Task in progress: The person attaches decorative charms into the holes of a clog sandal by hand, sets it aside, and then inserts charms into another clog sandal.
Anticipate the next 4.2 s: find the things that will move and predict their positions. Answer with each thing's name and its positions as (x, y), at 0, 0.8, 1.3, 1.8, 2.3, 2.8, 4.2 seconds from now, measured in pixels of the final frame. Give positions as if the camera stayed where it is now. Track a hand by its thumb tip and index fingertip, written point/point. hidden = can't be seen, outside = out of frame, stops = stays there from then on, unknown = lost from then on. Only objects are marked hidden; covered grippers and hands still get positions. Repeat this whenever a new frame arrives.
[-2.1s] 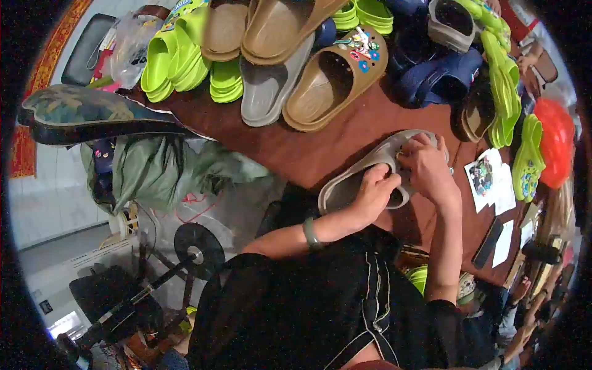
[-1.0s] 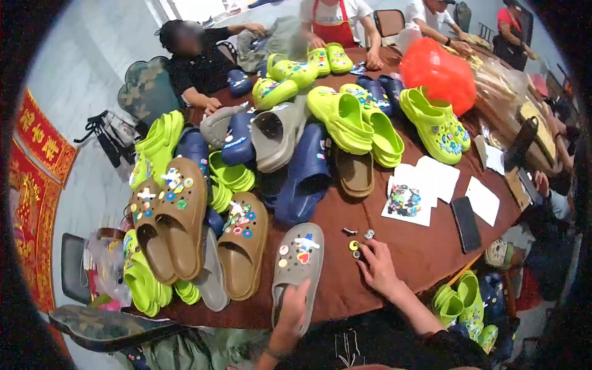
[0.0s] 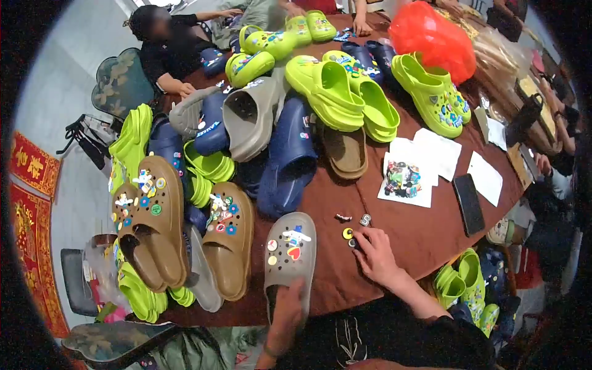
left hand: (300, 282)/(305, 276) (300, 280)/(305, 275) (303, 282)/(306, 275) (300, 276)/(298, 265) (302, 278)/(305, 270) (301, 278)/(307, 273) (298, 277)/(302, 268)

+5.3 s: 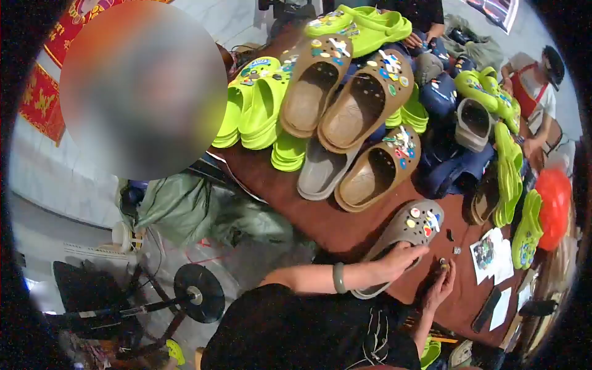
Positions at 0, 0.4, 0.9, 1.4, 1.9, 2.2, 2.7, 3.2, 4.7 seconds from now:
gray clog sandal: (400, 245) (405, 244) (420, 242) (419, 246) (413, 249) (408, 250) (406, 250) (422, 253) (408, 240)
round yellow charm: (443, 262) (444, 266) (446, 259) (433, 247) (426, 244) (425, 246) (426, 248) (427, 250) (410, 231)
left hand: (424, 249)/(425, 252) (432, 249)/(431, 256) (426, 234)/(431, 236) (418, 248)/(418, 261) (430, 270)/(429, 264) (426, 268)/(427, 261) (422, 266)/(417, 263) (423, 249)/(426, 251) (412, 231)/(413, 233)
right hand: (445, 269)/(446, 260) (445, 269)/(445, 263) (448, 260)/(447, 255) (436, 247)/(439, 244) (432, 252)/(434, 244) (436, 261)/(430, 248) (434, 264)/(422, 253) (438, 263)/(433, 251) (430, 261)/(434, 254)

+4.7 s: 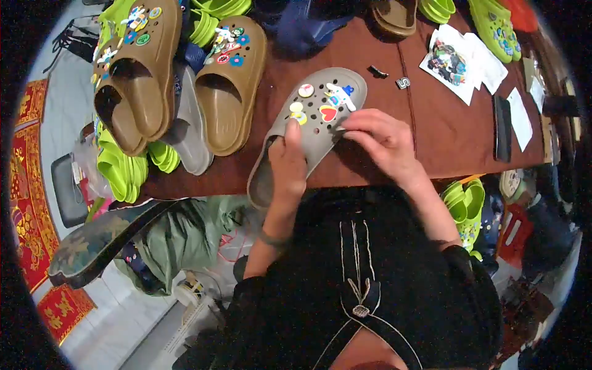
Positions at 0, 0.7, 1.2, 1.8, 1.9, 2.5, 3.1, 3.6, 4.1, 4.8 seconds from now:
round yellow charm: (299, 118) (298, 119) (297, 117) (298, 118) (297, 118) (301, 122) (306, 126) (312, 124) stops
round gray charm: (339, 130) (314, 132) (313, 131) (314, 130) (314, 129) (318, 135) (323, 139) hidden hidden (325, 138)
letter S charm: (402, 83) (402, 83) (402, 83) (400, 82) (398, 85) (315, 109) (315, 112) hidden hidden (325, 111)
left hand: (292, 122)/(309, 116) (291, 121)/(307, 144) (295, 125)/(306, 126) (296, 123)/(309, 124) (298, 124)/(309, 123) (316, 142)/(312, 113) (320, 148)/(315, 114) (319, 147)/(322, 116) (317, 146)/(322, 124) (318, 146)/(325, 118)
right hand: (350, 136)/(348, 124) (328, 158)/(321, 137) (331, 161)/(319, 134) (400, 84)/(403, 74) (398, 88)/(400, 81) (324, 107)/(323, 98) (326, 117)/(323, 108) (327, 142)/(331, 125) (337, 142)/(333, 132) (381, 79)/(380, 67)

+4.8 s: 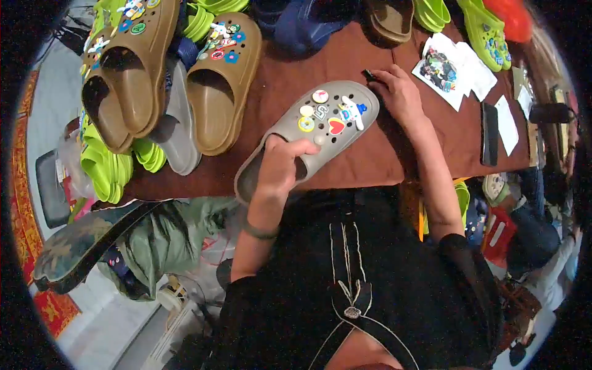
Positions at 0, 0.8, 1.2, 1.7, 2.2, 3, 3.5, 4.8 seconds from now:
letter S charm: (321, 112) (320, 112) (318, 111) (317, 111) (317, 111) (330, 109) (336, 114) (321, 117)
black lettered charm: (369, 75) (349, 89) (339, 101) (355, 80) (341, 94) (344, 93) (355, 93) (348, 95)
left hand: (313, 147)/(320, 119) (314, 148)/(320, 116) (314, 147)/(320, 118) (315, 147)/(321, 118) (314, 146)/(321, 117) (321, 160)/(325, 120) (321, 153)/(324, 117) (328, 150)/(325, 127)
right hand: (375, 83)/(374, 72) (372, 97)/(361, 85) (358, 112)/(351, 100) (374, 92)/(366, 78) (371, 111)/(352, 96) (368, 111)/(355, 105) (359, 101)/(355, 85) (376, 114)/(375, 97)

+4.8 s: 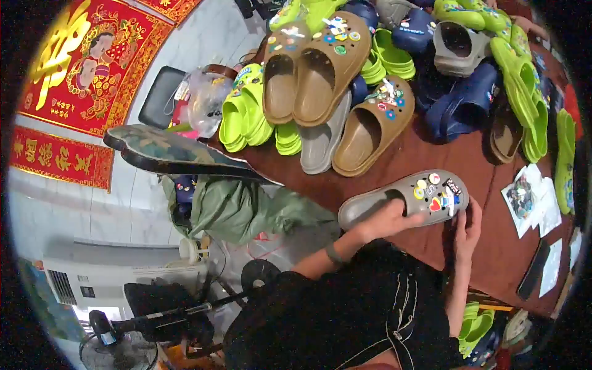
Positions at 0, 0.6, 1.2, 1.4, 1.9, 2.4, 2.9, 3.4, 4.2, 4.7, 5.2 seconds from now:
gray clog sandal: (407, 202) (410, 201) (310, 26) (308, 14) (309, 13) (302, 19) stops
brown clog sandal with blue flower charms: (374, 126) (374, 126) (374, 126) (374, 126) (374, 126) (378, 126) (402, 178) (421, 206) (430, 209) stops
white cartoon charm: (388, 90) (388, 90) (388, 90) (388, 90) (388, 90) (388, 90) (426, 154) (452, 191) (446, 174) (440, 171) (448, 180)
left hand: (423, 216)/(428, 201) (418, 224)/(420, 207) (329, 8)/(323, 3) (325, 18)/(316, 20) (330, 16)/(308, 10) (387, 118)/(386, 125) (405, 200)/(408, 190) (429, 189)/(441, 194) (413, 176)/(432, 184) (405, 178)/(433, 180) (434, 199)/(438, 198)
right hand: (463, 211)/(468, 198) (459, 213)/(472, 198) (454, 213)/(464, 200) (455, 213)/(463, 202) (453, 214)/(459, 203) (452, 214)/(458, 205) (463, 211)/(471, 197) (459, 212)/(478, 191) (455, 181)/(458, 168) (456, 183)/(457, 168) (461, 181)/(460, 166)

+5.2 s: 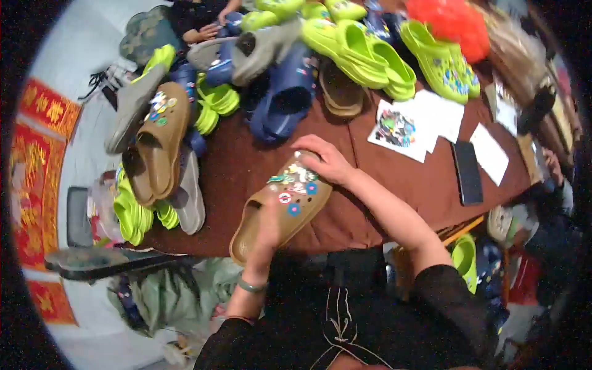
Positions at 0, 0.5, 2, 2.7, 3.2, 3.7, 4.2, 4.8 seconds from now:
brown clog sandal with blue flower charms: (282, 205) (275, 229) (217, 256) (305, 198) (297, 195) (298, 199) (277, 200) (283, 202)
white cartoon charm: (299, 168) (285, 179) hidden (304, 151) hidden hidden hidden (342, 152)
left hand: (274, 193)/(291, 189) (327, 263)/(292, 232) (290, 196)/(281, 160) (297, 207)/(290, 169) (302, 201)/(289, 162) (296, 201)/(291, 162) (243, 220)/(268, 200) (283, 183)/(305, 175)
right hand: (302, 160)/(295, 148) (294, 163)/(293, 154) (211, 249)/(172, 216) (321, 149)/(318, 128) (298, 158)/(299, 147) (305, 140)/(317, 147) (322, 150)/(319, 142) (305, 175)/(319, 168)

